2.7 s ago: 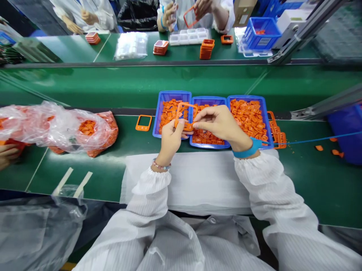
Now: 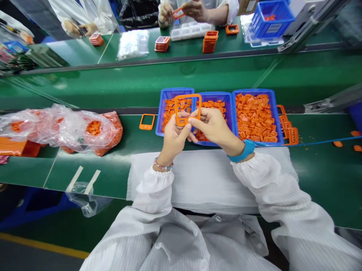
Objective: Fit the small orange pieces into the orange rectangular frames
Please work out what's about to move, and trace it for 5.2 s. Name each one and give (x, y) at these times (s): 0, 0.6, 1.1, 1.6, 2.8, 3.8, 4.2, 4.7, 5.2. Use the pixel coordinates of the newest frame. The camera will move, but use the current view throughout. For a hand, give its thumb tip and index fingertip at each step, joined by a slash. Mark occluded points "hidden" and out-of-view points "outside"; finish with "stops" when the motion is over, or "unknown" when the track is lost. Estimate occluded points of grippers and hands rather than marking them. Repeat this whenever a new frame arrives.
orange rectangular frame: (188, 110) (186, 111) (185, 113) (206, 98) (223, 89) (195, 105) (194, 107) (189, 113) (185, 118)
left hand: (196, 121)/(189, 117) (189, 117)/(188, 120) (183, 116)/(183, 122) (183, 129)/(184, 125) (184, 124)/(187, 116) (194, 118)/(191, 118) (190, 117)/(183, 109) (188, 118)/(178, 124) (176, 119)/(177, 129)
right hand: (185, 120)/(190, 122) (185, 116)/(186, 128) (189, 114)/(191, 128) (203, 99)/(201, 112) (198, 98)/(195, 106) (191, 108)/(193, 119) (191, 108)/(195, 120) (188, 111)/(193, 127) (197, 103)/(180, 129)

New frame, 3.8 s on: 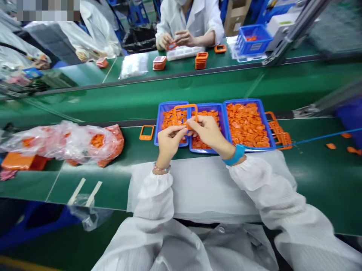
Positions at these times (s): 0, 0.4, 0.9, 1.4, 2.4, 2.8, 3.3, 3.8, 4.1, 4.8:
orange rectangular frame: (186, 118) (186, 119) (184, 124) (182, 128) (182, 129) (182, 129) (187, 129) (173, 112) (149, 133) (150, 134)
left hand: (188, 129)/(186, 128) (184, 127)/(178, 120) (182, 129)/(175, 134) (171, 131)/(172, 139) (170, 134)/(172, 141) (170, 132)/(170, 141) (176, 128)/(176, 136) (167, 129)/(164, 121) (151, 139)/(159, 139) (151, 136)/(160, 140)
right hand: (184, 120)/(188, 129) (184, 120)/(190, 130) (181, 123)/(188, 136) (187, 117)/(175, 139) (186, 121)/(174, 138) (180, 130)/(180, 130) (181, 141)/(177, 112) (162, 124)/(159, 107) (143, 142)/(139, 133) (145, 145)/(144, 135)

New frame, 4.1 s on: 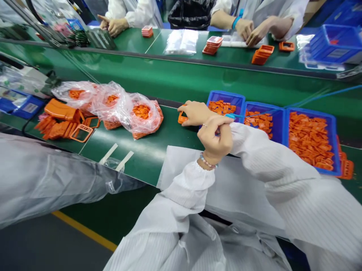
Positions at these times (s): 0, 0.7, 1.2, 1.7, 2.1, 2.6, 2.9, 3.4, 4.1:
orange rectangular frame: hidden hidden hidden (338, 151) outside (243, 115) (245, 112) (238, 111) (239, 116)
left hand: (221, 122)/(234, 126) (220, 119)/(232, 126) (222, 121)/(230, 121) (224, 119)/(229, 119) (244, 121)/(244, 121) (266, 125)/(250, 124) (257, 117)/(249, 125) (245, 113)/(243, 128) (244, 119)/(245, 128)
right hand: (180, 124)/(178, 113) (180, 128)/(181, 118) (274, 102)/(274, 83) (341, 167)/(345, 159) outside (247, 121)/(234, 125) (252, 123)/(238, 126) (299, 127)/(299, 122) (297, 130)/(291, 124)

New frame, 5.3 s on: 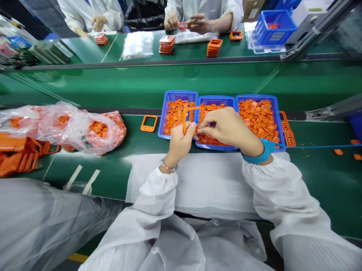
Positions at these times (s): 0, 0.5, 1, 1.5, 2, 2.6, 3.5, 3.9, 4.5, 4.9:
orange rectangular frame: (193, 120) (186, 115) (225, 83) (225, 84) (215, 93) (201, 102) (199, 104) (206, 98) (202, 104) (201, 107)
left hand: (196, 123)/(198, 133) (182, 116)/(192, 122) (184, 129)/(184, 123) (186, 129)/(187, 128) (185, 112)/(185, 120) (196, 117)/(196, 115) (194, 119)/(196, 115) (192, 118)/(192, 115) (196, 119)/(198, 119) (199, 118)/(186, 110)
right hand: (200, 129)/(200, 132) (189, 122)/(192, 130) (218, 92)/(215, 105) (221, 94)/(216, 107) (207, 100)/(210, 111) (200, 110)/(203, 121) (199, 112)/(200, 122) (204, 108)/(205, 118) (201, 115)/(202, 124) (200, 117)/(201, 127)

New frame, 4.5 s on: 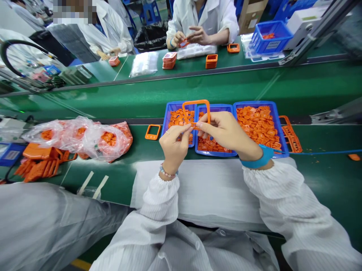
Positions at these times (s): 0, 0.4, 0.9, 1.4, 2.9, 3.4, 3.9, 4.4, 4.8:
orange rectangular frame: (196, 114) (195, 117) (193, 119) (191, 121) (184, 124) (187, 124) (187, 125) (187, 120) (188, 117)
small orange button piece: hidden hidden hidden hidden (212, 126) (211, 126) (200, 131) (194, 129) hidden
left hand: (192, 128)/(193, 128) (194, 127)/(183, 120) (195, 127)/(188, 128) (195, 128)/(186, 131) (180, 121)/(183, 133) (182, 121)/(184, 133) (184, 122)/(185, 133) (193, 124)/(190, 129) (198, 128)/(194, 126)
right hand: (196, 124)/(198, 132) (194, 126)/(196, 135) (192, 127)/(196, 137) (189, 124)/(196, 138) (210, 127)/(219, 134) (209, 128)/(214, 137) (204, 132)/(205, 136) (200, 130)/(198, 134) (198, 131)/(193, 131)

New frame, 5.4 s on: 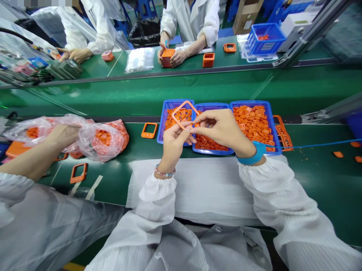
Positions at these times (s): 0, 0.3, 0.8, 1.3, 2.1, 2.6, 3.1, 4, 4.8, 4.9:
orange rectangular frame: (186, 116) (187, 116) (187, 117) (186, 117) (192, 125) (192, 132) (192, 128) (188, 120) (185, 126) (185, 126)
small orange button piece: hidden hidden (192, 131) (191, 130) (195, 139) (194, 146) (191, 141) hidden (188, 140) (188, 140)
left hand: (192, 126)/(192, 123) (191, 126)/(194, 125) (192, 127)/(194, 127) (190, 128)/(193, 124) (186, 131)/(193, 137) (181, 135)/(191, 144) (182, 129)/(189, 140) (184, 125)/(184, 136) (169, 133)/(180, 150) (169, 134)/(180, 151)
right hand: (187, 131)/(192, 129) (187, 126)/(192, 127) (189, 123)/(192, 125) (190, 123)/(197, 126) (192, 135)/(207, 149) (193, 140)/(206, 160) (189, 140)/(204, 153) (189, 134)/(204, 140) (188, 126)/(194, 153) (189, 126)/(195, 153)

